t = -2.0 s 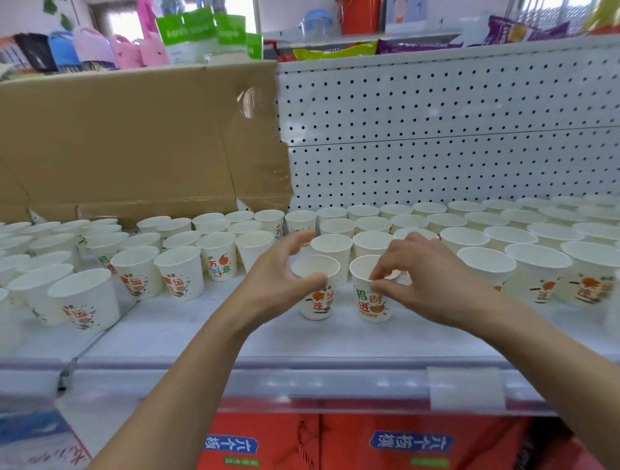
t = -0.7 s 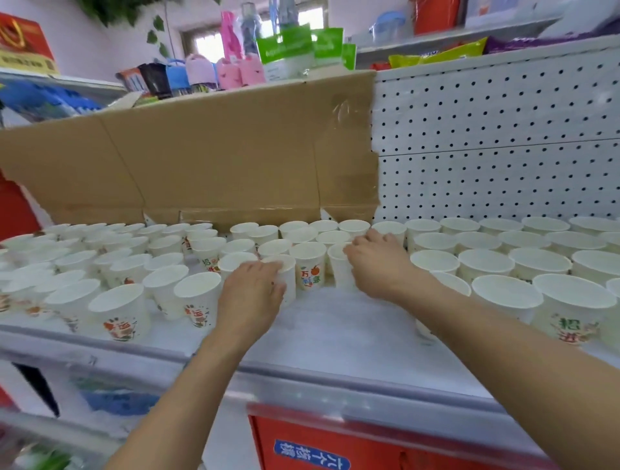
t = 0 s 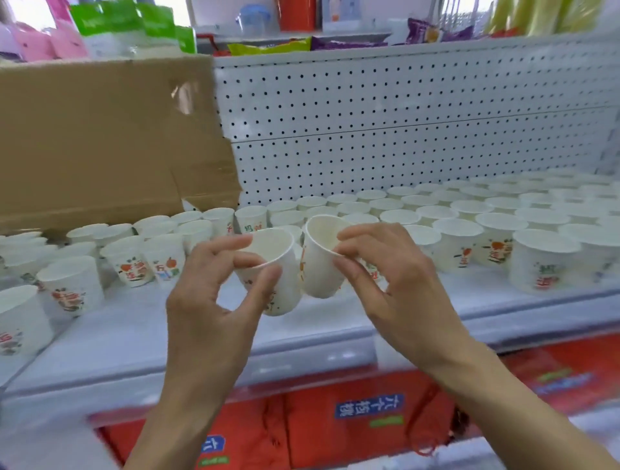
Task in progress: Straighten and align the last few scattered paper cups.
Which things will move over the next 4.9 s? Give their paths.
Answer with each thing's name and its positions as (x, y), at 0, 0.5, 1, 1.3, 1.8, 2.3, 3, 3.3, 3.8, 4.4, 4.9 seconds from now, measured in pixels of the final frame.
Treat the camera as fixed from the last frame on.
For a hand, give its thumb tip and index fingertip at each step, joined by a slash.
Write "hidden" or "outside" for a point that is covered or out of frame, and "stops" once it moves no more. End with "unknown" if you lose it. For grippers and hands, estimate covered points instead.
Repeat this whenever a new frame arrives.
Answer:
white printed paper cup: (271, 271) (456, 277) (480, 272) (467, 271) (459, 272) (469, 275) hidden hidden hidden hidden (504, 265)
white printed paper cup: (325, 256) (499, 268) (512, 270) (509, 269) (503, 273) (502, 268) hidden hidden hidden hidden (546, 261)
white printed paper cup: (17, 322) (17, 322) (17, 322) (17, 322) (17, 322) (17, 322) (17, 322) (17, 322) (9, 315) (90, 312) (323, 282)
white printed paper cup: (73, 284) (73, 284) (73, 284) (73, 284) (73, 284) (73, 284) (73, 284) (73, 284) (62, 282) (148, 270) (371, 267)
left hand: (279, 265)/(266, 270) (442, 272)/(440, 267) (492, 265)/(464, 242) (457, 268)/(452, 259) (461, 269)/(457, 259) (477, 268)/(475, 258) (261, 323)/(235, 278) outside (32, 301)/outside (60, 277)/(77, 263) (356, 270)/(328, 234)
right hand: (341, 258)/(338, 257) (503, 266)/(502, 261) (509, 270)/(498, 257) (517, 266)/(505, 263) (489, 261)/(473, 243) (492, 273)/(487, 257) (277, 322)/(257, 274) (69, 319)/(71, 266) (13, 286)/(64, 241) (100, 271)/(118, 230) (354, 273)/(362, 277)

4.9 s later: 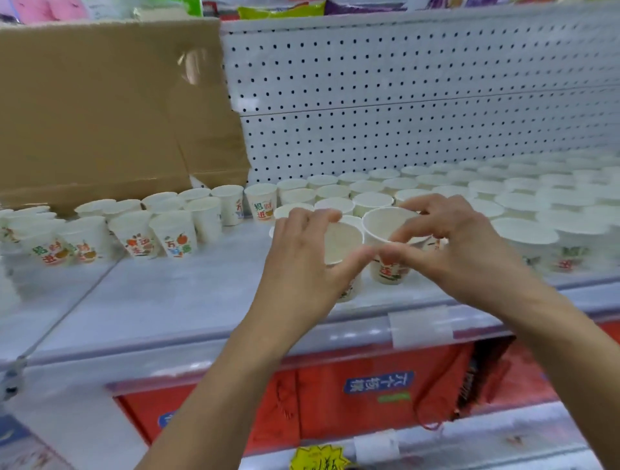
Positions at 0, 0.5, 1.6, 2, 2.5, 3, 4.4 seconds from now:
white printed paper cup: (339, 260) (349, 271) (357, 270) stops
white printed paper cup: (389, 245) (402, 267) (407, 264) stops
white printed paper cup: (137, 235) (137, 235) (137, 235) (137, 235) (137, 235) (158, 256) (253, 272)
white printed paper cup: (174, 234) (174, 234) (174, 234) (174, 234) (174, 234) (204, 242) (316, 274)
left hand: (378, 247)/(345, 210) (399, 263)/(347, 230) (361, 265)/(362, 260) (361, 271)/(354, 243) (116, 235)/(112, 212) (112, 238)/(119, 234) (177, 217)/(186, 203)
right hand: (374, 251)/(382, 255) (386, 265)/(391, 266) (412, 266)/(414, 265) (396, 249)/(391, 224) (180, 230)/(166, 208) (165, 235)/(166, 238) (250, 200)/(255, 202)

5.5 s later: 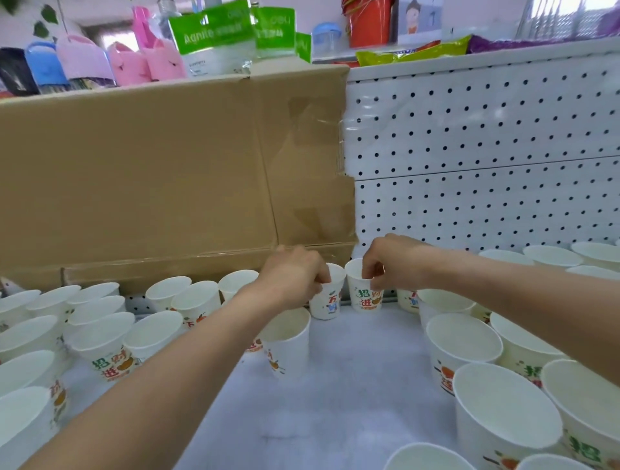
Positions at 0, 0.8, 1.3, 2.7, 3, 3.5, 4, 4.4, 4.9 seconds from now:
white printed paper cup: (254, 337) (250, 324) (302, 337) (329, 321) stops
white printed paper cup: (287, 342) (282, 342) (354, 337) (375, 319) stops
white printed paper cup: (238, 286) (238, 286) (238, 286) (238, 286) (239, 297) stops
white printed paper cup: (282, 283) (282, 283) (282, 283) (282, 283) (277, 297) stops
white printed paper cup: (155, 337) (155, 337) (155, 337) (155, 337) (155, 337) (155, 337) (154, 348) (246, 337) (330, 368)
white printed paper cup: (197, 303) (197, 303) (197, 303) (197, 303) (197, 303) (197, 303) (191, 321) (274, 263) (399, 376)
left hand: (320, 277)/(329, 277) (247, 323)/(253, 313) (305, 346)/(317, 304) (251, 262)/(250, 252) (235, 294)/(240, 285) (214, 271)/(216, 268) (160, 354)/(168, 304) (265, 340)/(254, 293) (357, 370)/(328, 318)
right hand: (374, 282)/(372, 285) (293, 352)/(284, 340) (373, 336)/(355, 317) (316, 276)/(314, 261) (266, 290)/(268, 281) (260, 288)/(263, 277) (191, 303)/(191, 303) (298, 250)/(299, 248) (401, 358)/(399, 360)

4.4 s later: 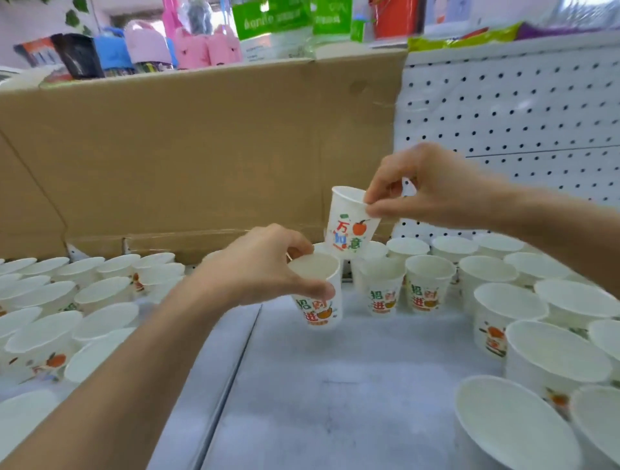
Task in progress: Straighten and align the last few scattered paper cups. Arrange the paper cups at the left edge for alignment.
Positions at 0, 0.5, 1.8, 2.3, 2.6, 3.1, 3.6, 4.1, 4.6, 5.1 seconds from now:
white printed paper cup: (513, 429) (513, 429) (513, 429) (513, 429) (513, 429) (513, 429) (513, 429) (513, 429) (498, 443) (513, 450)
white printed paper cup: (317, 291) (381, 323) hidden (394, 304) (394, 304) (394, 304) (394, 304) (394, 304) (394, 304) hidden
white printed paper cup: (351, 223) (466, 328) hidden (456, 313) (456, 313) (456, 313) (456, 313) (456, 313) hidden hidden
white printed paper cup: hidden hidden (2, 460) (122, 391) (315, 355) (395, 364) (401, 365) stops
white printed paper cup: (120, 374) (120, 374) (109, 380) (207, 321) (404, 340) (469, 346) (468, 345) (464, 373) stops
white printed paper cup: hidden hidden (119, 362) (119, 362) (119, 362) (119, 362) (119, 362) (119, 362) (119, 362) (96, 355)
left hand: (338, 292)/(318, 256) (416, 324)/(381, 283) (40, 452)/(11, 362) (147, 405)/(133, 327) (347, 369)/(315, 295) (435, 385)/(387, 302) (446, 374)/(389, 298) (456, 356)/(404, 301) (524, 441)/(482, 370) (200, 309)/(190, 275)
right hand: (368, 215)/(367, 213) (457, 313)/(455, 315) (82, 387)/(79, 360) (217, 292)/(216, 301) (424, 310)/(426, 318) (503, 356)/(506, 363) (510, 360)/(515, 370) (525, 357)/(499, 355) outside/(487, 413) (266, 300)/(246, 264)

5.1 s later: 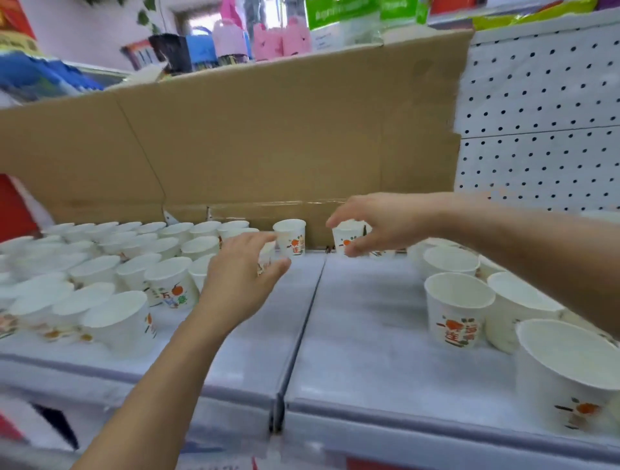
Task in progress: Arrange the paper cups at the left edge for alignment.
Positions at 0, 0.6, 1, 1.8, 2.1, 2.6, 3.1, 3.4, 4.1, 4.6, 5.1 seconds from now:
white printed paper cup: (225, 275) (204, 274) (232, 273) (327, 248) (328, 246) (329, 240) stops
white printed paper cup: (257, 261) (253, 263) (285, 268) (377, 257) (381, 254) (374, 248) (365, 239) stops
white printed paper cup: hidden hidden (235, 240) (235, 240) (235, 240) (236, 242) (270, 252) (327, 276) (340, 276) (332, 275) (343, 274)
white printed paper cup: (290, 237) (290, 237) (290, 237) (290, 237) (290, 237) (288, 238) (325, 243) (384, 284) (387, 276) stops
left hand: (287, 255)/(276, 230) (239, 263)/(221, 237) (265, 267)/(251, 238) (354, 247)/(336, 220) (359, 244)/(342, 219) (241, 245)/(241, 246) (270, 249)/(282, 245) (329, 273)/(342, 269) (369, 272)/(337, 241) (357, 277)/(329, 241) (333, 273)/(338, 233)
right hand: (341, 250)/(322, 222) (230, 252)/(245, 240) (266, 254)/(278, 246) (357, 246)/(375, 225) (362, 242)/(380, 224) (292, 238)/(284, 228) (327, 220)/(324, 226) (379, 263)/(379, 268) (390, 277)/(391, 271) (387, 277)/(387, 273) (379, 269)/(385, 267)

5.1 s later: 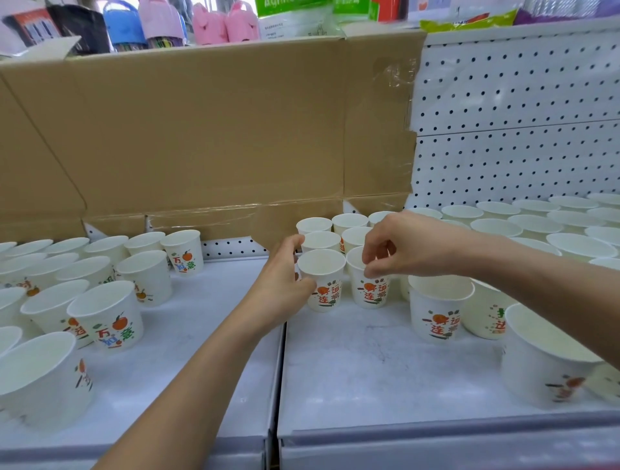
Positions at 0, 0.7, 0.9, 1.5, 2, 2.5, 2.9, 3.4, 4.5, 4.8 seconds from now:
white printed paper cup: hidden hidden hidden outside outside outside (199, 327) (333, 336) (324, 319) (324, 319)
white printed paper cup: (41, 380) (41, 380) (41, 380) (41, 380) (50, 375) (107, 359) (322, 334) (396, 340) (379, 317) (379, 317)
left hand: (309, 279)/(310, 235) (296, 195)/(335, 228) (297, 199)/(328, 224) (229, 207)/(243, 206) outside (49, 357)/outside (217, 318)/(186, 274) (364, 344)/(320, 273) (312, 305)/(300, 263) (191, 250)/(171, 225)
right hand: (361, 270)/(366, 268) (358, 245)/(353, 239) (358, 244)/(349, 233) (293, 221)/(279, 219) outside/(35, 303) (21, 384)/(75, 298) (282, 342)/(309, 271) (384, 350)/(376, 303) (341, 285)/(338, 248) (255, 237)/(259, 223)

